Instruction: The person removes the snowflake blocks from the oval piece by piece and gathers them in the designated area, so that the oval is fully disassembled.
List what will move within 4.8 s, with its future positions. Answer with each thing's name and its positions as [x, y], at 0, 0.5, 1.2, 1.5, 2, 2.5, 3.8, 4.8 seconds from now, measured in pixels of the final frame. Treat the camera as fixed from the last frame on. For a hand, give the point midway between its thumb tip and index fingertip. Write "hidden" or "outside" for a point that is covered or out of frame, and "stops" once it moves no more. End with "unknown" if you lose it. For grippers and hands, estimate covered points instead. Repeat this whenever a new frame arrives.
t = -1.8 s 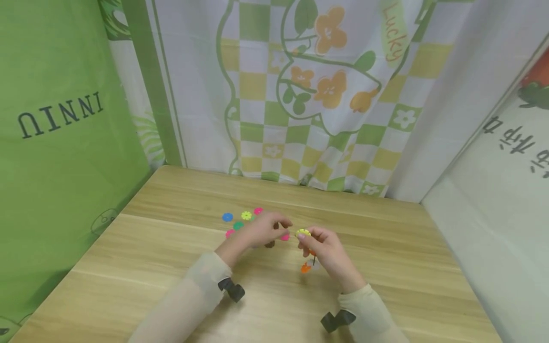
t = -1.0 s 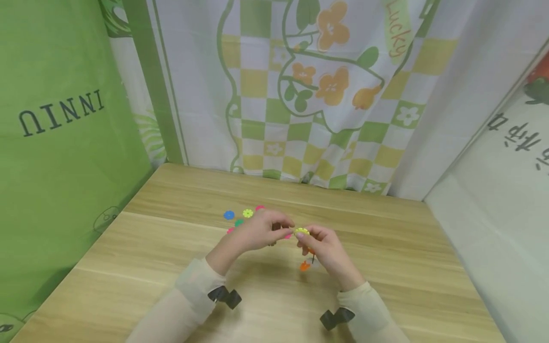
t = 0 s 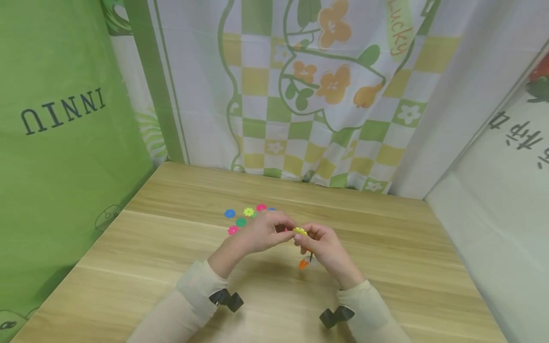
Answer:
yellow snowflake block: [299, 231] [295, 227] [292, 229] [290, 229] [286, 228] [273, 231] [266, 254] [266, 254]
yellow snowflake block: hidden [302, 232] [301, 233] [299, 234] [300, 233] [301, 232] [298, 233] [291, 229]
orange snowflake block: hidden [312, 236] [312, 237] [311, 237] [312, 236] [313, 236] [307, 237] [302, 227]
orange snowflake block: [303, 264] [309, 255] [312, 259] [311, 258] [312, 257] [313, 257] [308, 261] [313, 256]
left hand: [300, 232] [295, 230] [302, 231] [301, 233] [298, 233] [284, 234] [296, 238] [299, 231]

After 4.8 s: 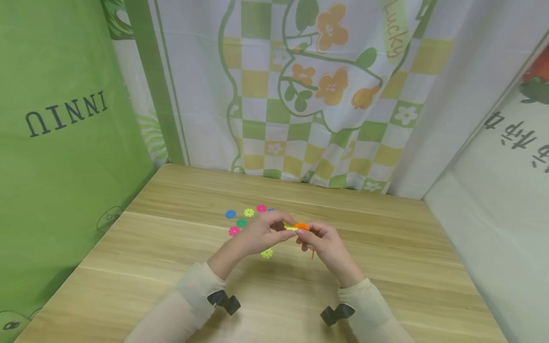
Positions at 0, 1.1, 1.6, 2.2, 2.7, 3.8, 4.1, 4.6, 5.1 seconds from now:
yellow snowflake block: [291, 228] [281, 249] stops
white snowflake block: hidden hidden [312, 249] [311, 241] [310, 236] [312, 232] [315, 232] stops
left hand: [299, 231] [293, 243] [291, 230] [299, 231] [295, 225] [300, 236] [304, 238] stops

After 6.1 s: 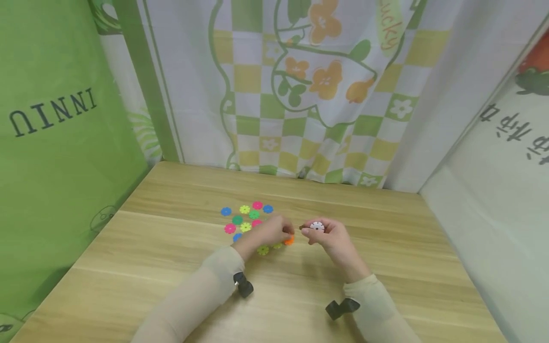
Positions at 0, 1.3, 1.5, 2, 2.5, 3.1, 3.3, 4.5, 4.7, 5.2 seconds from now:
brown snowflake block: [305, 227] [298, 228] [297, 229] [296, 229] [295, 225] [296, 226] [294, 227] hidden hidden hidden
white snowflake block: [317, 226] [307, 225] [305, 225] [307, 225] [317, 223] [320, 226] [318, 226] [301, 225] stops
orange snowflake block: hidden hidden hidden hidden hidden hidden [323, 241] [309, 229] stops
left hand: [296, 235] [298, 229] [300, 231] [302, 230] [304, 224] [304, 226] [302, 227] [301, 226] [301, 226] [305, 230]
right hand: [307, 227] [303, 223] [301, 224] [302, 224] [312, 223] [317, 226] [318, 226] [309, 229] stops

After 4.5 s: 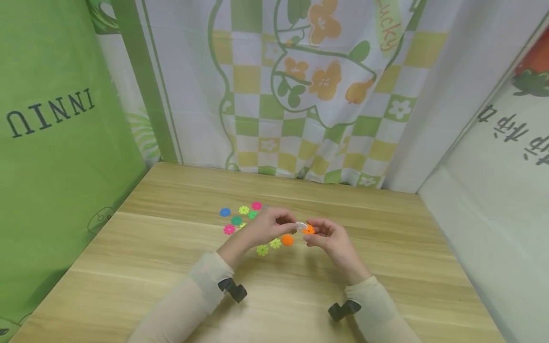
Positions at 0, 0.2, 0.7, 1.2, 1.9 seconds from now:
white snowflake block: [301, 226] [299, 226] [297, 227] [297, 226] [287, 230]

